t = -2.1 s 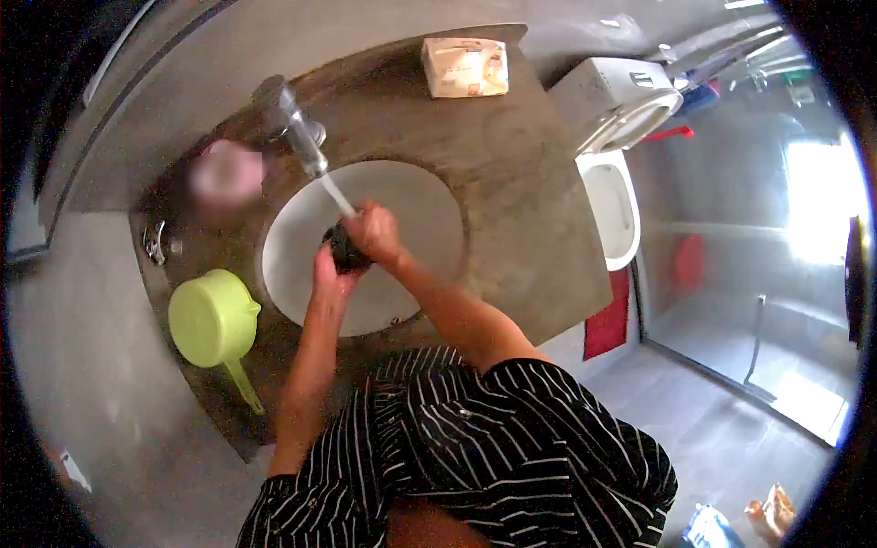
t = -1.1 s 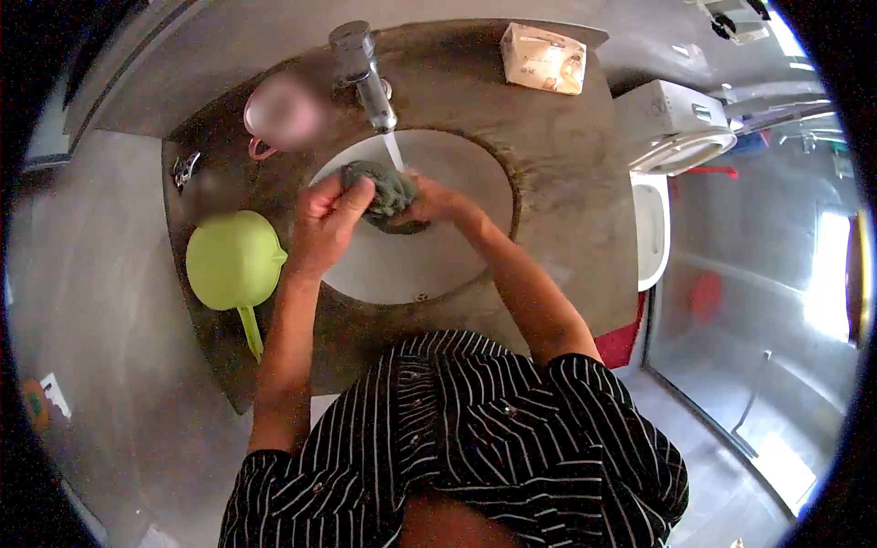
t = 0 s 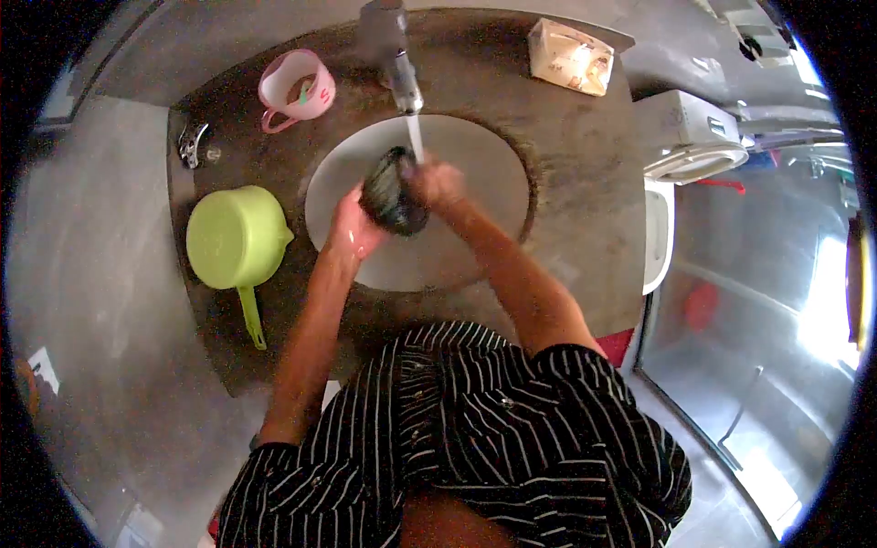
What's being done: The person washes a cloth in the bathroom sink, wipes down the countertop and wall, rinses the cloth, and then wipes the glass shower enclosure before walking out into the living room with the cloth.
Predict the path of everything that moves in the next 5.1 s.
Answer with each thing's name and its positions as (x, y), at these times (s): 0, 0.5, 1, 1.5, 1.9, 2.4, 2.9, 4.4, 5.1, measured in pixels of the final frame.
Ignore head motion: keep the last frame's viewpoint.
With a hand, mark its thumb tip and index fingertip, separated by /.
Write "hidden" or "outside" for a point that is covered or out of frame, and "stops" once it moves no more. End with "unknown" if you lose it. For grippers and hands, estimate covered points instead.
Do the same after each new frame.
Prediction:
dark blue-green cloth: (393, 193) (364, 215) (399, 189) (372, 205) (384, 222) (379, 206) (386, 209) (394, 205) (388, 174)
left hand: (365, 174)/(393, 168) (357, 183)/(384, 176) (358, 193)/(357, 183) (345, 180)/(374, 186) (358, 192)/(393, 194) (349, 185)/(365, 195) (362, 185)/(389, 185) (340, 190)/(347, 196) (314, 170)/(319, 167)
right hand: (403, 169)/(419, 163) (340, 271)/(324, 244) (438, 184)/(442, 165) (372, 243)/(373, 210) (371, 186)/(380, 175) (408, 239)/(393, 210) (390, 167)/(400, 163) (451, 232)/(439, 218) (435, 177)/(457, 160)

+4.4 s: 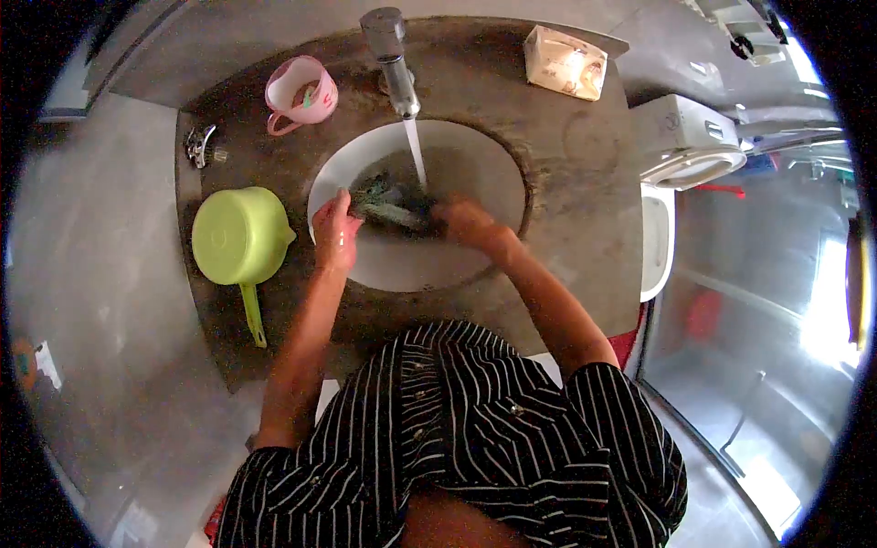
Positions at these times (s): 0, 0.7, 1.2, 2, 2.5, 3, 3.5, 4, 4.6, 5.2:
dark blue-green cloth: (393, 207) (387, 177) (375, 221) (384, 199) (354, 211) (399, 190) (342, 223) (403, 190) (359, 255) (361, 245)
left hand: (340, 192)/(348, 197) (315, 169)/(320, 166) (353, 197)/(389, 193) (338, 184)/(363, 196) (363, 199)/(382, 193) (328, 188)/(354, 194) (351, 199)/(375, 199) (346, 200)/(370, 213) (371, 212)/(397, 210) (311, 227)/(350, 218)
right hand: (449, 235)/(438, 221) (435, 181)/(456, 165) (335, 277)/(312, 253) (405, 217)/(393, 204) (349, 217)/(349, 205) (439, 199)/(437, 188) (347, 243)/(347, 229) (446, 187)/(446, 169) (390, 304)/(357, 296) (381, 110)/(382, 53)

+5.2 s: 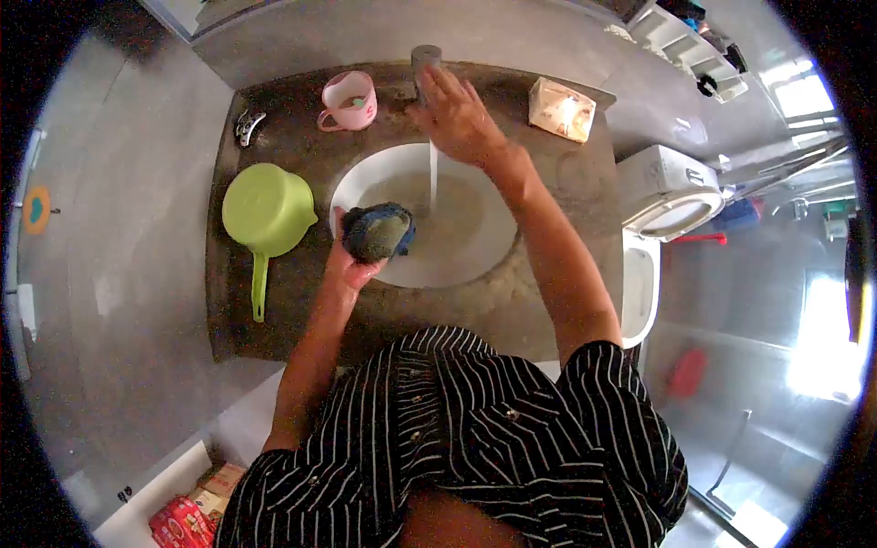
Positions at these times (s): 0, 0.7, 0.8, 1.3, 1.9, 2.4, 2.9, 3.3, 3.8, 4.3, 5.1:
dark blue-green cloth: (377, 232) (419, 229) (419, 228) (422, 225) (409, 245) (429, 220) (459, 231) (403, 204) (407, 218) (398, 259) (365, 242)
left hand: (338, 208)/(372, 206) (388, 207)/(428, 216) (404, 215)/(433, 226) (449, 238)/(437, 226) (365, 238)/(404, 209) (438, 241)/(417, 207) (470, 268)/(482, 251) (478, 256)/(478, 245) (460, 247)/(451, 246) (407, 256)/(400, 248) (342, 229)/(332, 225)
right hand: (421, 114)/(428, 73) (441, 187)/(424, 190) (424, 180)/(413, 185) (407, 200)/(421, 190) (407, 257)/(397, 223) (462, 195)/(450, 192) (416, 208)/(398, 201) (391, 222)/(394, 218) (410, 231)/(423, 229) (413, 210)/(412, 196) (409, 227)/(399, 244)

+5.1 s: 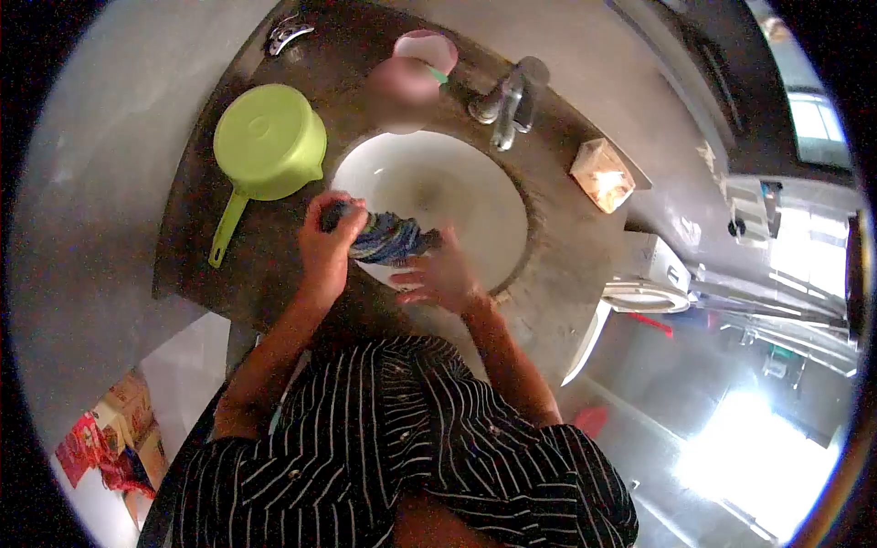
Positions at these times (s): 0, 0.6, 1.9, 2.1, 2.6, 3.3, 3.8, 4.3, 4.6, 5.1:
dark blue-green cloth: (382, 237) (452, 289) (633, 405) (673, 410) (642, 432) (630, 412) (579, 401) (559, 345) (565, 323) (573, 319)
left hand: (362, 213)/(350, 201) (418, 324)/(418, 292) (590, 432)/(601, 398) (620, 419)/(635, 375) (610, 431)/(613, 414) (650, 409)/(660, 391) (565, 403)/(588, 379) (409, 213)/(408, 199) (410, 196)/(419, 187) (425, 194)/(432, 185)
right hand: (430, 235)/(406, 243) (474, 306)/(504, 256) (669, 411)/(666, 389) (720, 418)/(716, 406) (702, 426)/(696, 407) (650, 429)/(666, 398) (634, 368)/(653, 362) (535, 331)/(577, 323) (551, 305)/(590, 299) (552, 307)/(595, 300)

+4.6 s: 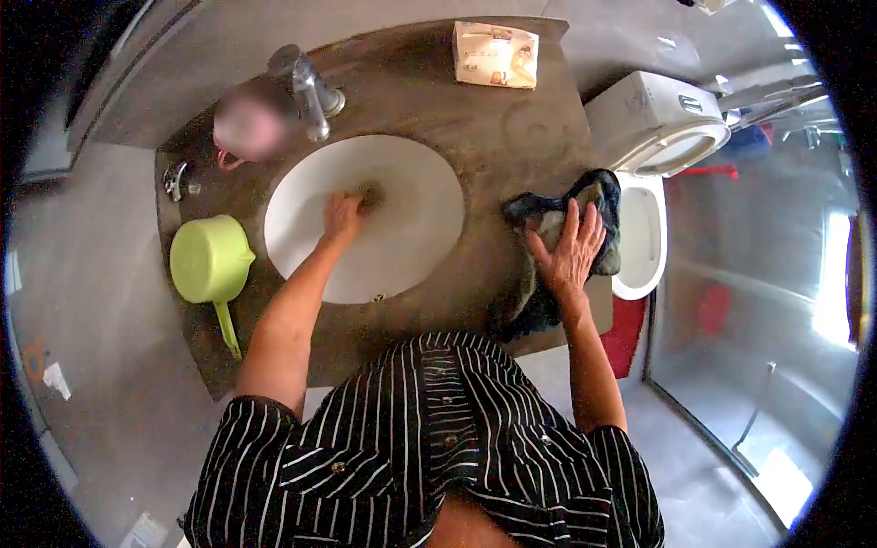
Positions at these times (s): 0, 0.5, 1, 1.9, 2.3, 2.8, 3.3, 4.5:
dark blue-green cloth: (562, 247) (567, 237) (573, 232) (431, 82) (553, 90) (377, 17) (388, 35) (425, 34)
beige tissue pack: (496, 55) (496, 55) (503, 48) (360, 261) (355, 260) (324, 272) (329, 295) (319, 276)
left hand: (358, 210)/(362, 197) (364, 202)/(364, 190) (468, 49)/(456, 63) (325, 299)/(326, 291) (325, 298)/(326, 293) (304, 309)/(301, 301) (316, 335)/(318, 327) (306, 312)/(309, 304)
right hand: (534, 235)/(577, 200) (534, 236)/(582, 198) (540, 227)/(593, 195) (417, 99)/(409, 74) (596, 46)/(612, 52) (352, 47)/(337, 28) (377, 3)/outside (439, 40)/(422, 36)

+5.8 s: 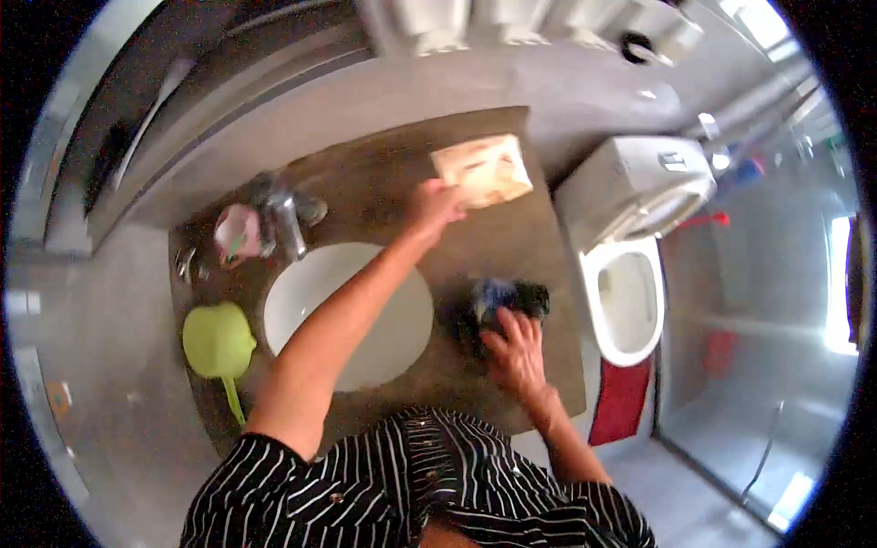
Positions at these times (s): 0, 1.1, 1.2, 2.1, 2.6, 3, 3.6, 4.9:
dark blue-green cloth: (500, 307) (285, 348) (226, 324) (244, 228) (301, 249) (360, 198) (351, 183) (346, 195)
pink cup with green toothbrush: (238, 232) (184, 267) (160, 295) (163, 338) (214, 243) (231, 233) (214, 244) (216, 243)
left hand: (463, 186)/(463, 192) (188, 293)/(194, 299) (163, 322)/(169, 328) (162, 369)/(172, 371) (201, 261)/(205, 276) (213, 246)/(219, 255) (191, 261)/(199, 260) (273, 214)/(272, 204)
right hand: (498, 352)/(489, 333) (292, 327)/(291, 311) (229, 294)/(222, 277) (239, 272)/(233, 240) (297, 277)/(293, 253) (355, 194)/(353, 171) (342, 203)/(339, 196) (339, 186)/(329, 169)

